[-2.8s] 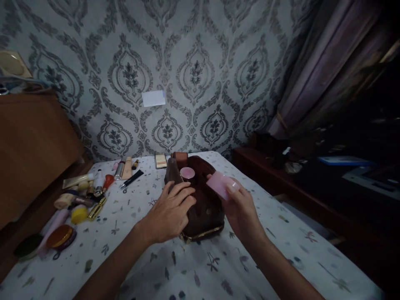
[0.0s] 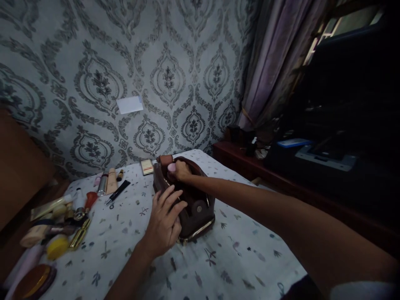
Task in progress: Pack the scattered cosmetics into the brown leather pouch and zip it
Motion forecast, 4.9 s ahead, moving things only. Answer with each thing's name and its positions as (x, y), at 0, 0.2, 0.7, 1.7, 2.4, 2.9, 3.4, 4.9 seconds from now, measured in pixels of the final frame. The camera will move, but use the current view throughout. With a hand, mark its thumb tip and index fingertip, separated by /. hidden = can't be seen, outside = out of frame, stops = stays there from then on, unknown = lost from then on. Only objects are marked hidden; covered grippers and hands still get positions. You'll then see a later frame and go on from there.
white bottle with silver cap: (79, 203) (79, 203) (79, 203) (79, 203) (79, 203) hidden hidden (95, 229)
orange bottle with gold cap: (90, 201) (90, 201) (90, 201) (90, 201) (90, 201) (90, 201) (89, 198) (107, 222)
left hand: (173, 218)/(187, 205) (173, 219)/(187, 205) (173, 219)/(186, 206) (173, 217)/(187, 206) (132, 223)/(138, 208) (84, 211)/(78, 205) (89, 207)/(82, 203) (102, 235)/(99, 240)

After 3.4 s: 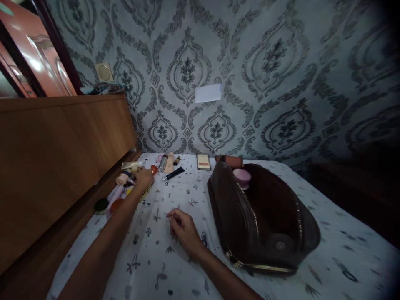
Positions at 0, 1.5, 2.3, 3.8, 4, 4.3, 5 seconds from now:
white bottle with silver cap: hidden (155, 196) (155, 199) hidden (151, 203) stops
orange bottle with gold cap: (154, 170) (164, 196) (163, 198) stops
left hand: (152, 177)/(148, 172) (158, 203)/(155, 206) (157, 211)/(158, 203) (172, 165)/(167, 160) (168, 165)/(164, 161) (161, 172)/(160, 168) (163, 162)/(161, 160)

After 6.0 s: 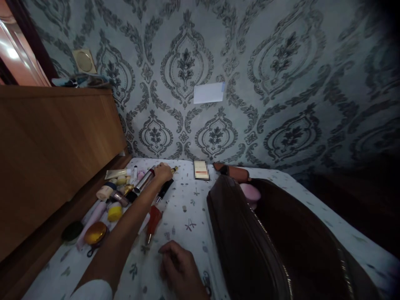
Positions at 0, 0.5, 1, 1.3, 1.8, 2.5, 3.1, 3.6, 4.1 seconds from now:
white bottle with silver cap: (138, 228) (138, 228) (136, 226) (136, 224) (143, 256) (161, 244) (163, 256) outside hidden
left hand: (171, 172)/(168, 167) (159, 178)/(156, 174) (134, 243)/(130, 233) (126, 236)/(129, 230) (146, 259)/(155, 247) (143, 187)/(140, 186) (154, 243)/(159, 242) (156, 262)/(160, 256) (166, 262)/(169, 257)
right hand: (161, 253)/(159, 256) (161, 255)/(159, 258) (158, 258)/(156, 256) (156, 258)/(156, 255) (151, 268)/(147, 246) (155, 262)/(159, 258) (161, 256)/(162, 258) outside/(197, 290) unknown

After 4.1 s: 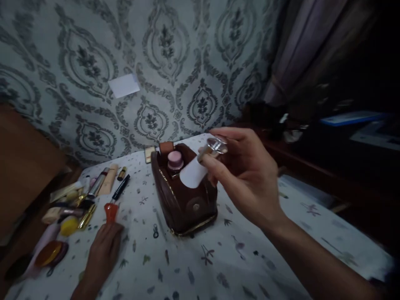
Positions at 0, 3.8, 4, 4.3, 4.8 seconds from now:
white bottle with silver cap: (201, 163) (180, 173) stops
right hand: (198, 156)/(206, 135) (183, 167)/(176, 166) unknown

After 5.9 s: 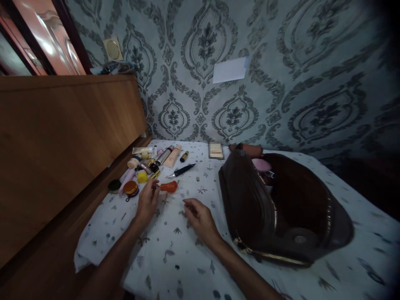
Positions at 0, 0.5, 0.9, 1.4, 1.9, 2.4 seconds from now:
orange bottle with gold cap: (168, 187) (186, 207) (194, 220) (198, 210) (195, 212) (324, 202)
left hand: (158, 187)/(160, 184) (193, 207)/(187, 211) (208, 215)/(194, 218) (197, 214)/(195, 201) (204, 222)/(193, 202) (256, 237)/(257, 217)
right hand: (186, 208)/(182, 203) (183, 212)/(181, 208) (184, 220)/(187, 216) (200, 215)/(203, 217) (214, 212)/(211, 204) outside

